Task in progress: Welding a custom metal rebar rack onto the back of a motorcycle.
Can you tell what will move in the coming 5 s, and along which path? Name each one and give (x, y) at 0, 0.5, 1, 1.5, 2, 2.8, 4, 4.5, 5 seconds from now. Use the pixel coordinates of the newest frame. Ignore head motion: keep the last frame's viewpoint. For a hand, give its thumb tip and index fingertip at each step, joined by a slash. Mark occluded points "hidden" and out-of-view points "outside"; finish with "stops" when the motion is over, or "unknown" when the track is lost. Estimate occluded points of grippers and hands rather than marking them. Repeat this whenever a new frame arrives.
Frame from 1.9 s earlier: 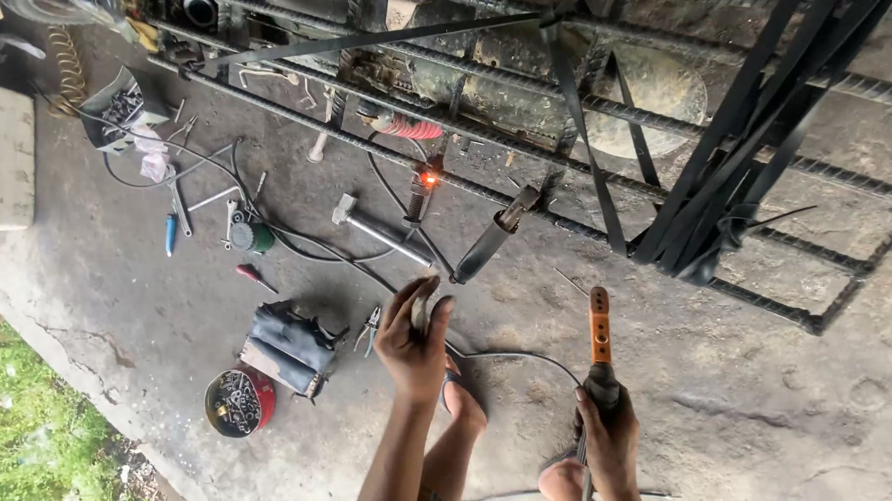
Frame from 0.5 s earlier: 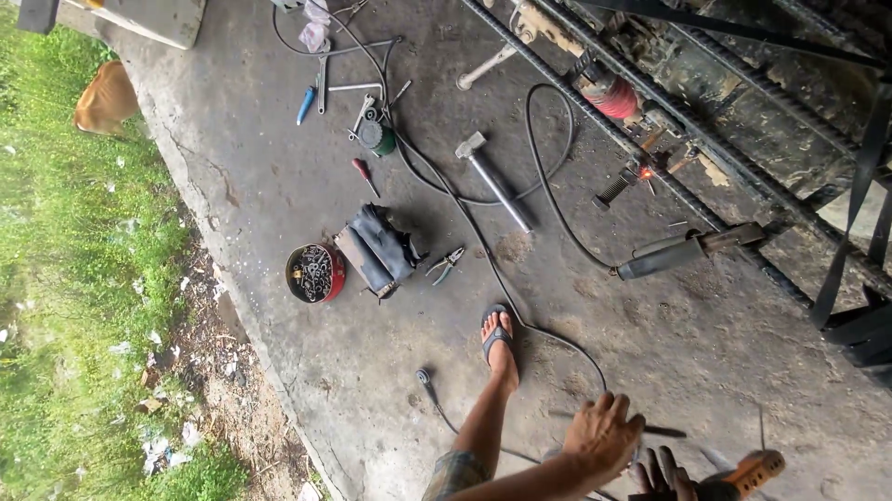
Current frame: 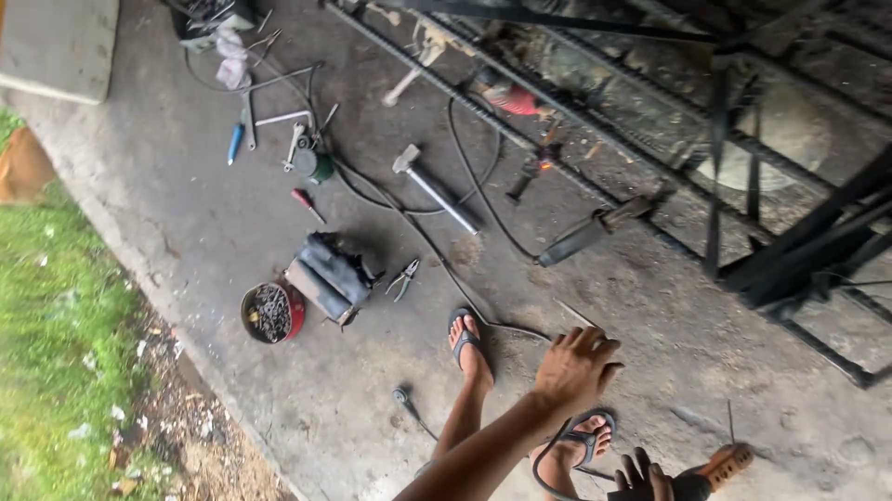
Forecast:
orange welding electrode holder: hidden hidden (676, 476) (668, 474) (661, 476) (660, 474) (652, 478) hidden hidden
grey-handled welding ground clamp: (592, 231) (592, 231) (585, 229) (578, 227) (579, 228) (585, 227) (466, 249) (454, 167) (474, 150)
thin metal rod: (585, 321) (623, 356) stops
left hand: (615, 371)/(614, 345) (588, 270)/(560, 226) (616, 265)/(582, 239) (611, 253)/(570, 240) (616, 262)/(571, 246) (624, 253)/(567, 253) (507, 260)/(461, 274) (488, 164)/(447, 184) (475, 154)/(446, 166)

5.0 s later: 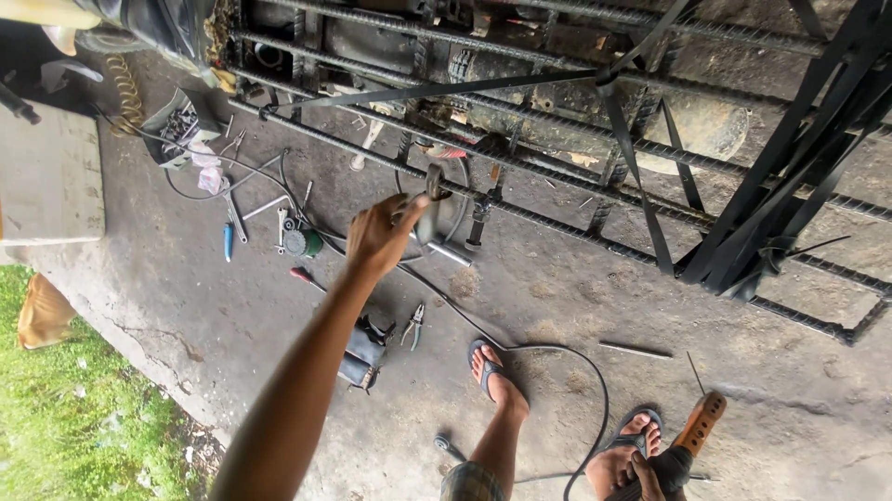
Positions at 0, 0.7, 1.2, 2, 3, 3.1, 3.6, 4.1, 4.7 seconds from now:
orange welding electrode holder: hidden (640, 407) (644, 416) (649, 419) (607, 369) (602, 350) (580, 296) (561, 275) (589, 277)
grey-handled welding ground clamp: (428, 203) (442, 179) (445, 179) (421, 200) (395, 245) stops
left hand: (428, 208)/(408, 223) (474, 214)/(444, 168) (481, 191)/(473, 168) (451, 202)/(426, 207) (432, 332)/(435, 322) (491, 367)/(496, 358) (582, 357)/(571, 334) (594, 348)/(554, 308) (656, 352)/(600, 305)

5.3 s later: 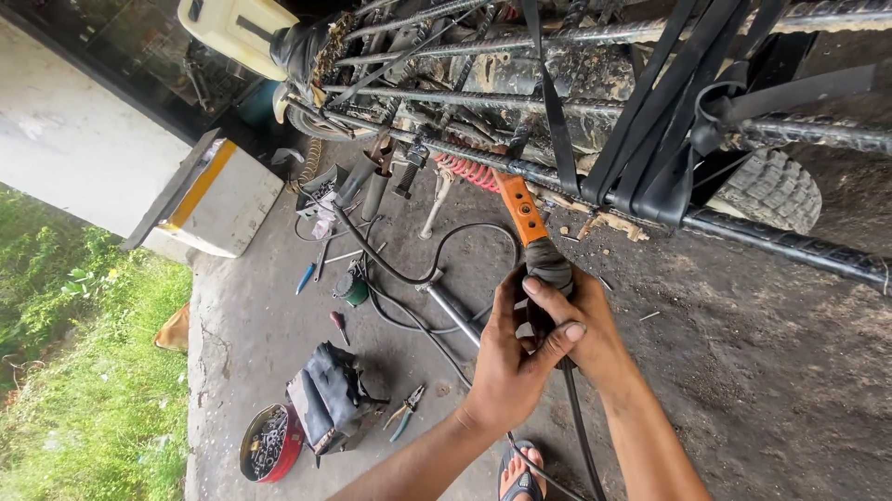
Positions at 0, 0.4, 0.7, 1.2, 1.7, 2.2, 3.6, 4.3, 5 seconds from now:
orange welding electrode holder: (532, 232) (522, 227) (525, 226) (522, 225) (517, 222) (516, 222) (512, 222) (509, 228) (506, 227)
left hand: (577, 330)/(533, 265) (565, 318)/(525, 260) (567, 318)/(525, 257) (563, 317)/(525, 256) (557, 315)/(520, 256) (557, 314)/(517, 255) (548, 316)/(509, 255) (545, 322)/(512, 268) (543, 321)/(509, 267)
right hand: (532, 284)/(529, 272) (522, 277)/(521, 267) (522, 274)/(521, 268) (521, 272)/(520, 270) (516, 270)/(513, 261) (515, 269)/(510, 263) (509, 272)/(505, 276) (505, 277)/(503, 277) (502, 278)/(499, 272)

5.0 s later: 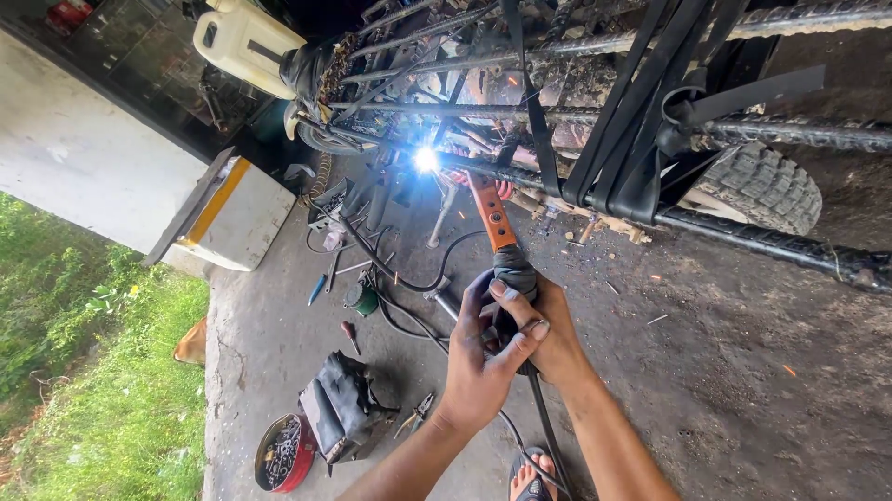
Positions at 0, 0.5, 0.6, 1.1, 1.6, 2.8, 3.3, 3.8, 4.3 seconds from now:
orange welding electrode holder: (502, 238) (502, 239) (502, 241) (506, 243) (503, 240) (499, 237) (500, 237) (497, 240) (514, 255)

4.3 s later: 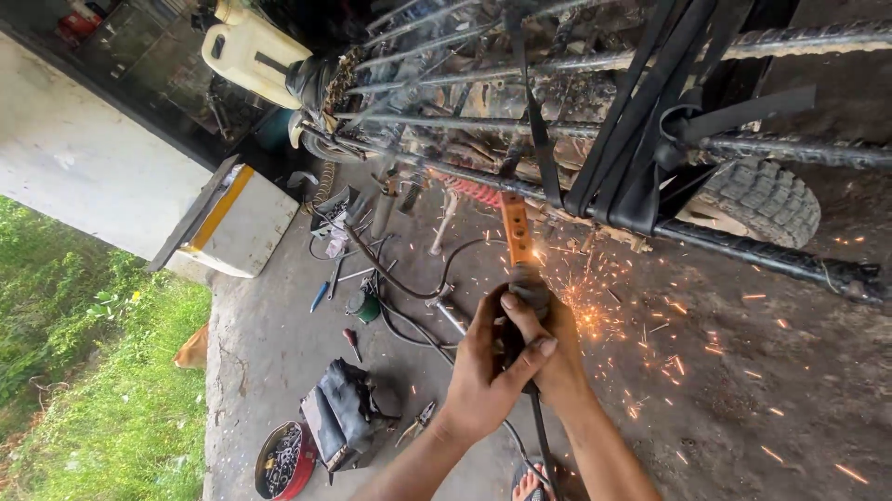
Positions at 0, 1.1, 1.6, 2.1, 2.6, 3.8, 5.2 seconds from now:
orange welding electrode holder: (521, 255) (531, 307) (468, 360) (413, 323) (420, 315) (451, 303) (543, 248)
left hand: (545, 342)/(517, 286) (523, 315)/(520, 315) (413, 328)/(456, 334) (375, 260)/(389, 294) (385, 304)/(398, 303) (400, 306)/(430, 312) (556, 213)/(550, 238)
right hand: (505, 297)/(504, 299) (535, 377)/(540, 382) (459, 445)/(499, 420) (376, 478)/(408, 437) (368, 387)/(403, 362) (399, 350)/(422, 342) (563, 302)/(589, 287)

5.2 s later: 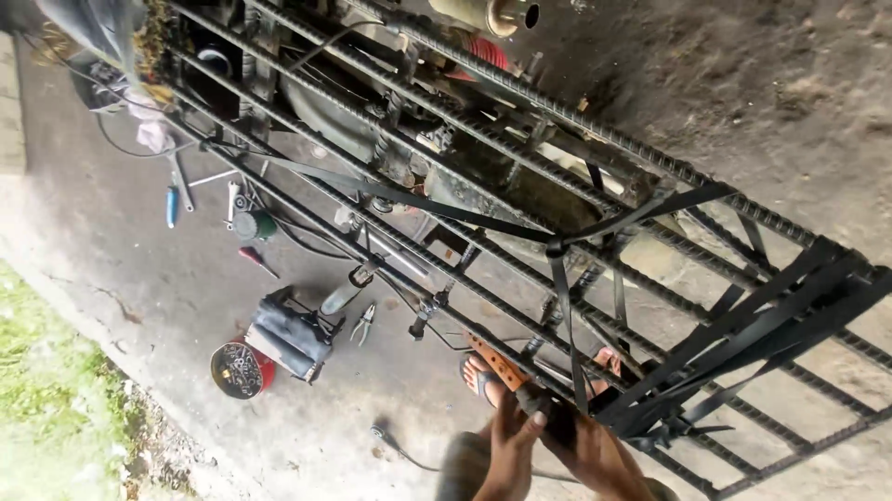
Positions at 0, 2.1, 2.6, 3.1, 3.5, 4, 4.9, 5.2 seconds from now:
orange welding electrode holder: (513, 379) (541, 306) (547, 320) (521, 317) (540, 332) (457, 392) (439, 416) (434, 419)
thin metal rod: (513, 362) (513, 362) (513, 362) (513, 362) (513, 362) (513, 362) (604, 366) (517, 417)
left hand: (541, 411)/(519, 376) (543, 356)/(526, 336) (530, 362)/(521, 344) (520, 375)/(510, 338) (531, 393)/(523, 347) (487, 402)/(490, 399) (473, 423)/(471, 414) (465, 433)/(463, 425)
right hand: (542, 427)/(549, 396) (590, 371)/(586, 352) (663, 423)/(655, 401) (557, 380)/(556, 351) (542, 397)/(545, 367) (549, 369)/(550, 365) (624, 387)/(630, 382) (521, 412)/(523, 401)

